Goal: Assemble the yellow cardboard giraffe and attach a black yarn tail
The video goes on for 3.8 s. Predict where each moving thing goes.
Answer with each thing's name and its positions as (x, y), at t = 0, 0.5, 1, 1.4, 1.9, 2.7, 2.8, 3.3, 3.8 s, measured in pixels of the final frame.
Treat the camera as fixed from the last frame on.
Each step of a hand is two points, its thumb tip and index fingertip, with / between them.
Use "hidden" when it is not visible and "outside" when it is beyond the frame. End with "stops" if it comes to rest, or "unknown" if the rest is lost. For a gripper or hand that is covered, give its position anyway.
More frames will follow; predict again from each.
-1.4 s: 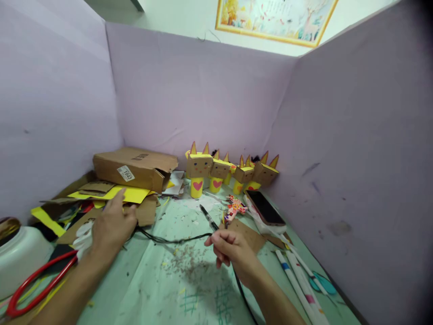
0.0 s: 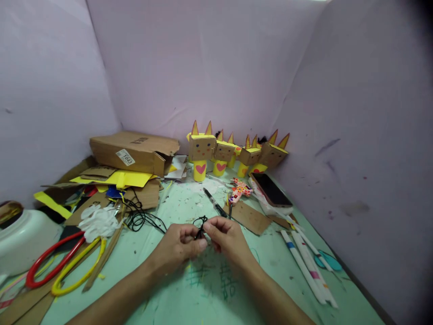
small looped bundle of black yarn: (200, 228) (198, 224) (181, 225) (196, 228) (203, 223) (202, 225) (202, 224) (218, 196) hidden
long loose strand of black yarn: (143, 220) (143, 220) (143, 220) (143, 220) (143, 220) (143, 220) (143, 220) (134, 206) (152, 226)
left hand: (210, 243)/(201, 247) (193, 225)/(188, 229) (176, 209)/(169, 213) (192, 221)/(191, 226) (195, 224)/(198, 231) (197, 224)/(198, 226) (198, 225)/(198, 226) (136, 191)/(137, 188) (145, 193)/(147, 187)
right hand: (202, 225)/(203, 233) (210, 225)/(207, 228) (216, 263)/(213, 259) (207, 220)/(204, 226) (217, 211)/(217, 209) (198, 227)/(198, 240) (202, 224)/(202, 236) (261, 192)/(262, 194) (250, 204)/(250, 210)

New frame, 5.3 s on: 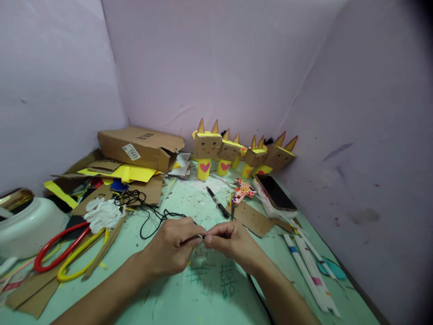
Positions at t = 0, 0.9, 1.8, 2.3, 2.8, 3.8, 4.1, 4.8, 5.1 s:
small looped bundle of black yarn: (204, 237) (206, 240) (211, 233) (213, 221) (209, 226) (201, 227) (200, 230) (204, 241) (204, 247)
left hand: (201, 238)/(211, 239) (202, 238)/(214, 243) (196, 224)/(199, 226) (201, 230)/(206, 239) (199, 238)/(201, 243) (195, 227)/(198, 237) (196, 225)/(200, 235) (196, 230)/(208, 230) (205, 236)/(211, 237)
right hand: (203, 239)/(203, 246) (203, 241)/(203, 248) (208, 228)/(208, 234) (216, 211)/(215, 215) (212, 213)/(211, 216) (199, 229)/(198, 231) (197, 234)/(196, 239) (203, 235)/(206, 244) (203, 239)/(207, 247)

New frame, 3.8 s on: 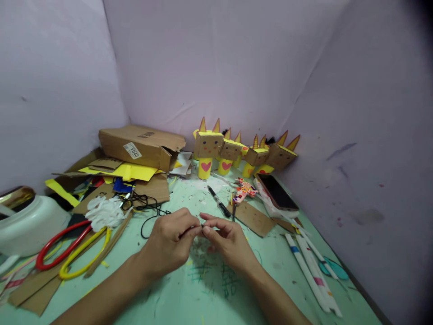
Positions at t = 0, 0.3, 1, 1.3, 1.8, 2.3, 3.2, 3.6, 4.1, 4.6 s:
small looped bundle of black yarn: (202, 227) (201, 230) (206, 240) (206, 246) (207, 250) (208, 240) (201, 238) (201, 241) (201, 238) (216, 214)
left hand: (197, 227)/(200, 236) (198, 225)/(201, 235) (198, 229)/(209, 230) (206, 236)/(213, 236) (207, 238)/(204, 243) (202, 227)/(203, 237) (195, 225)/(201, 234) (197, 226)/(204, 234) (202, 226)/(209, 228) (195, 215)/(199, 216)
right hand: (201, 228)/(199, 230) (199, 233)/(198, 239) (205, 234)/(208, 243) (205, 238)/(209, 247) (203, 244)/(208, 249) (210, 229)/(202, 212) (201, 233)/(198, 230) (201, 234)/(200, 236) (204, 230)/(205, 234) (226, 211)/(223, 210)

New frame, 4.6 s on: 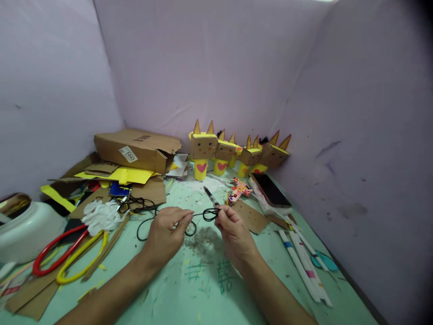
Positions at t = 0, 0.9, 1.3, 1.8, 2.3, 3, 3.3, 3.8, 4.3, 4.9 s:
small looped bundle of black yarn: (210, 214) (200, 229) (198, 235) (198, 240) (199, 242) (199, 245) (200, 249) (198, 257) (198, 250) (201, 248)
left hand: (190, 216)/(195, 216) (196, 224)/(198, 224) (200, 227)/(197, 230) (204, 234)/(195, 226) (203, 233)/(196, 232) (204, 234)/(201, 233) (206, 239)/(206, 237) (203, 246)/(199, 247) (201, 234)/(198, 241) (203, 232)/(200, 239)
right hand: (219, 210)/(218, 210) (203, 223)/(204, 227) (200, 226)/(201, 229) (198, 232)/(198, 233) (199, 232)/(200, 236) (197, 234)/(202, 241) (200, 240)/(203, 243) (200, 247)/(202, 249) (200, 240)/(199, 242) (199, 240)/(202, 242)

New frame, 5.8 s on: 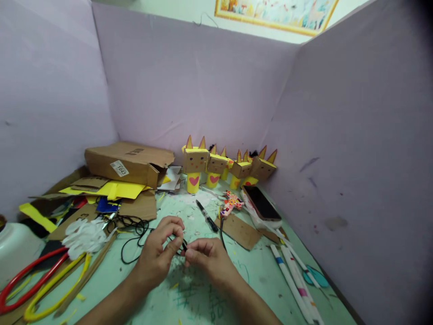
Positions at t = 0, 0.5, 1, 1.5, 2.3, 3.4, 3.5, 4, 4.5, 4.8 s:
small looped bundle of black yarn: (183, 246) (181, 246) (179, 249) (181, 247) (181, 247) (186, 265) (186, 272) (195, 252) (201, 238) (200, 239)
left hand: (182, 235)/(180, 245) (177, 231)/(176, 239) (177, 230)/(176, 240) (180, 229)/(178, 238) (179, 231)/(176, 242) (189, 253)/(188, 262) (190, 252)/(188, 261) (192, 243)/(195, 229) (195, 247)/(196, 253) (195, 249)/(189, 264)
right hand: (183, 252)/(183, 262) (182, 253)/(185, 264) (181, 256)/(184, 266) (183, 257)/(190, 260) (187, 251)/(184, 237) (187, 261)/(189, 262) (186, 260)/(189, 263) (201, 241)/(202, 247) (206, 231)/(206, 230) (207, 229)/(206, 229)

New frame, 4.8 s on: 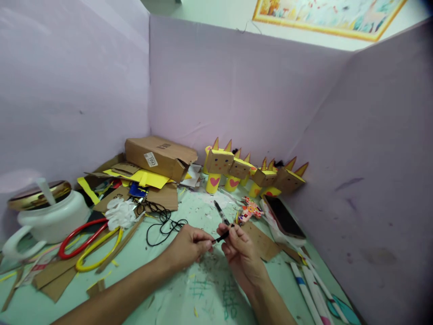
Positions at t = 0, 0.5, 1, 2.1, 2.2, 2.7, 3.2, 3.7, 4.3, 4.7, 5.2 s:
small looped bundle of black yarn: (223, 236) (223, 232) (223, 232) (213, 245) (213, 247) (213, 248) (214, 255) (215, 259) (218, 250) (215, 253) (212, 252)
left hand: (218, 244)/(210, 256) (216, 243)/(208, 255) (207, 247)/(207, 256) (207, 246)/(210, 252) (207, 247)/(210, 251) (208, 240)/(213, 248) (211, 241)/(214, 246) (215, 245)/(211, 249) (210, 232)/(210, 223) (208, 239)/(211, 243) (207, 242)/(207, 248)
right hand: (231, 228)/(229, 228) (232, 228)/(233, 229) (231, 227)/(233, 229) (214, 238)/(215, 242) (214, 240)/(215, 243) (215, 238)/(214, 244) (213, 243)/(212, 247) (213, 247)/(211, 252) (218, 239)/(218, 248) (214, 243)/(214, 249) (212, 243)/(213, 247)

